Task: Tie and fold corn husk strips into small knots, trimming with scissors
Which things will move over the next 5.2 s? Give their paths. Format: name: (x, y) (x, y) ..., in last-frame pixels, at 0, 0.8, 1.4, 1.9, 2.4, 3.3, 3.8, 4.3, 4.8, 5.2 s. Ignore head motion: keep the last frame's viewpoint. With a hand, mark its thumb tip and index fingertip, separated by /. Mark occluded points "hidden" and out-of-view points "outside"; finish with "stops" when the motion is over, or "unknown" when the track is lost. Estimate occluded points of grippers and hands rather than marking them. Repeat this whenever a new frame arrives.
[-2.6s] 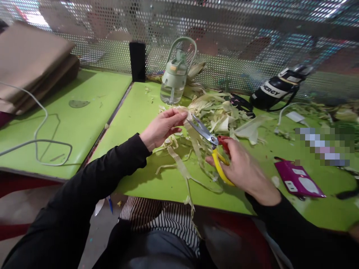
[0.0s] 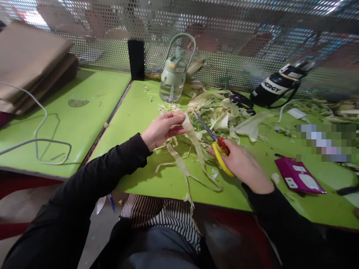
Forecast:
red and yellow scissors: (218, 145) (223, 150) (212, 153) (212, 153) (215, 156) (254, 160) stops
pale corn husk strip: (194, 139) (195, 138) (196, 137) (197, 138) (198, 138) (188, 130) (185, 125) (184, 124) (189, 136) (185, 136)
long pale corn husk strip: (180, 162) (180, 162) (180, 162) (180, 162) (180, 162) (180, 162) (177, 163) (195, 165) (202, 145) (203, 145)
left hand: (184, 117)/(184, 117) (183, 114)/(185, 117) (184, 112)/(183, 113) (185, 113)/(184, 113) (185, 115)/(185, 115) (181, 112)/(178, 114) (179, 110)/(174, 113) (180, 112)/(176, 115) (187, 117)/(183, 119) (190, 118)/(186, 120)
right hand: (205, 145)/(217, 150) (211, 152)/(219, 152) (199, 156)/(210, 151) (201, 157)/(211, 154) (206, 156)/(212, 159) (162, 166)/(163, 163) (167, 149)/(171, 147) (176, 140)/(176, 141) (189, 116)/(194, 115) (192, 117)/(196, 115)

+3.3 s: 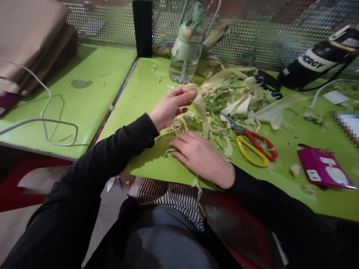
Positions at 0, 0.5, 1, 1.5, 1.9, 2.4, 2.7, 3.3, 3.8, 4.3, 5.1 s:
pale corn husk strip: (203, 114) (199, 108) (198, 107) (203, 120) (199, 120) (207, 123) (201, 112) (206, 128) (202, 124) (209, 124) (214, 130)
long pale corn husk strip: (197, 183) (187, 150) (209, 151) (219, 130) (220, 131) (244, 140) (250, 169) (224, 137) (220, 134) (198, 137) (201, 134)
left hand: (196, 92)/(192, 95) (193, 90)/(188, 94) (195, 92)/(190, 96) (204, 98)/(198, 100) (207, 99)/(202, 101) (204, 101)/(197, 101) (203, 88)/(199, 91) (211, 109)/(213, 109) (207, 101)/(205, 101) (217, 106)/(213, 105) (209, 106)/(212, 107)
right hand: (171, 152)/(172, 149) (177, 135)/(181, 133) (189, 124)/(188, 126) (207, 96)/(212, 96) (210, 97)/(214, 96) (214, 104)/(213, 103) (213, 156)/(209, 161) (211, 105)/(217, 106) (212, 104)/(219, 102) (211, 105)/(219, 105) (212, 108)/(210, 110)

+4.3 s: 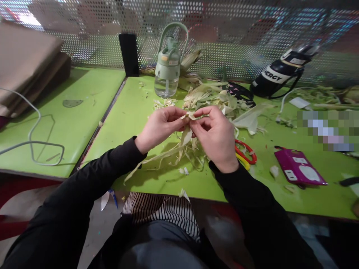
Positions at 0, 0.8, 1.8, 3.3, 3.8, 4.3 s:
pale corn husk strip: (187, 134) (191, 140) (191, 136) (189, 128) (182, 128) (181, 128)
long pale corn husk strip: (178, 146) (181, 144) (186, 144) (192, 132) (182, 133) (181, 137)
left hand: (191, 118)/(189, 118) (186, 118)/(188, 119) (185, 125)/(191, 123) (187, 111)/(185, 115) (184, 106)/(183, 112) (182, 107)/(182, 111)
right hand: (185, 118)/(193, 118) (187, 120)/(185, 122) (185, 123)/(179, 120) (188, 117)/(191, 112) (181, 121)/(183, 120) (182, 119)/(189, 118)

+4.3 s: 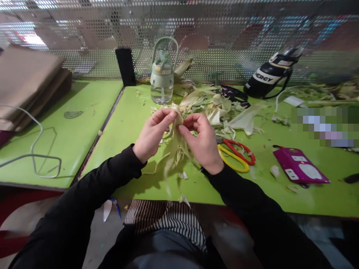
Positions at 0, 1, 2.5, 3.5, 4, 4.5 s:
pale corn husk strip: (176, 133) (172, 133) (174, 134) (186, 123) (191, 127) (192, 121)
long pale corn husk strip: (176, 142) (185, 147) (174, 143) hidden hidden hidden
left hand: (175, 113)/(175, 117) (169, 109)/(168, 114) (171, 109)/(171, 112) (184, 122)/(182, 127) (190, 137)/(191, 145) (147, 146)/(143, 158)
right hand: (176, 124)/(183, 123) (175, 127)/(177, 118) (173, 130)/(178, 139) (183, 121)/(185, 121) (198, 107)/(195, 114) (229, 93)/(220, 101)

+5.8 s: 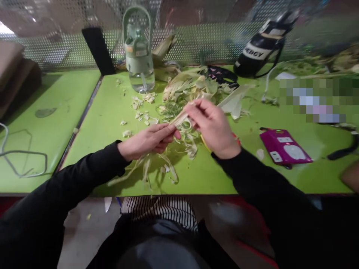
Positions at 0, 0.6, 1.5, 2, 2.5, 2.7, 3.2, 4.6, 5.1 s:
pale corn husk strip: (179, 120) (179, 120) (181, 117) (187, 113) (194, 110) (194, 110) (196, 111) (192, 113) (191, 114)
left hand: (178, 125)/(178, 139) (162, 141)/(159, 152) (165, 131)/(163, 132) (178, 138)/(173, 144) (176, 136)/(172, 137) (174, 135)/(171, 122) (175, 137)/(173, 140) (174, 139)/(172, 143) (174, 140)/(175, 151)
right hand: (183, 109)/(184, 116) (193, 97)/(197, 103) (196, 92)/(197, 98) (204, 87)/(205, 95) (218, 81)/(218, 89) (223, 84)/(219, 91) (218, 85)/(218, 90) (210, 83)/(212, 93) (208, 84)/(207, 93)

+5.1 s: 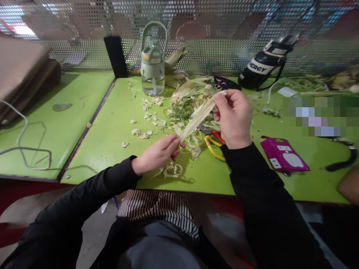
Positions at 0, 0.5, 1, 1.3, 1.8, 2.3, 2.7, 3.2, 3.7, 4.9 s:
pale corn husk strip: (199, 117) (202, 121) (203, 122) (194, 117) (156, 84) (144, 83) (146, 90) (152, 89) (149, 87) (211, 121)
thin corn husk thread: hidden hidden hidden hidden hidden hidden (180, 125) (168, 120) (196, 94) (169, 122)
left hand: (181, 139)/(182, 149) (187, 149)/(188, 158) (191, 151)/(191, 161) (179, 140)/(179, 148) (148, 108)/(150, 113) (143, 104)/(145, 107) (146, 110)/(146, 114) (151, 111)/(151, 118) (146, 107)/(148, 113) (172, 129)/(175, 147)
right hand: (215, 91)/(214, 99) (217, 90)/(216, 97) (218, 90)/(218, 98) (210, 91)/(211, 100) (190, 115)/(193, 120) (192, 129)/(193, 131) (179, 123)/(182, 126) (166, 117)/(169, 115) (200, 84)/(202, 78) (169, 121)/(174, 124)

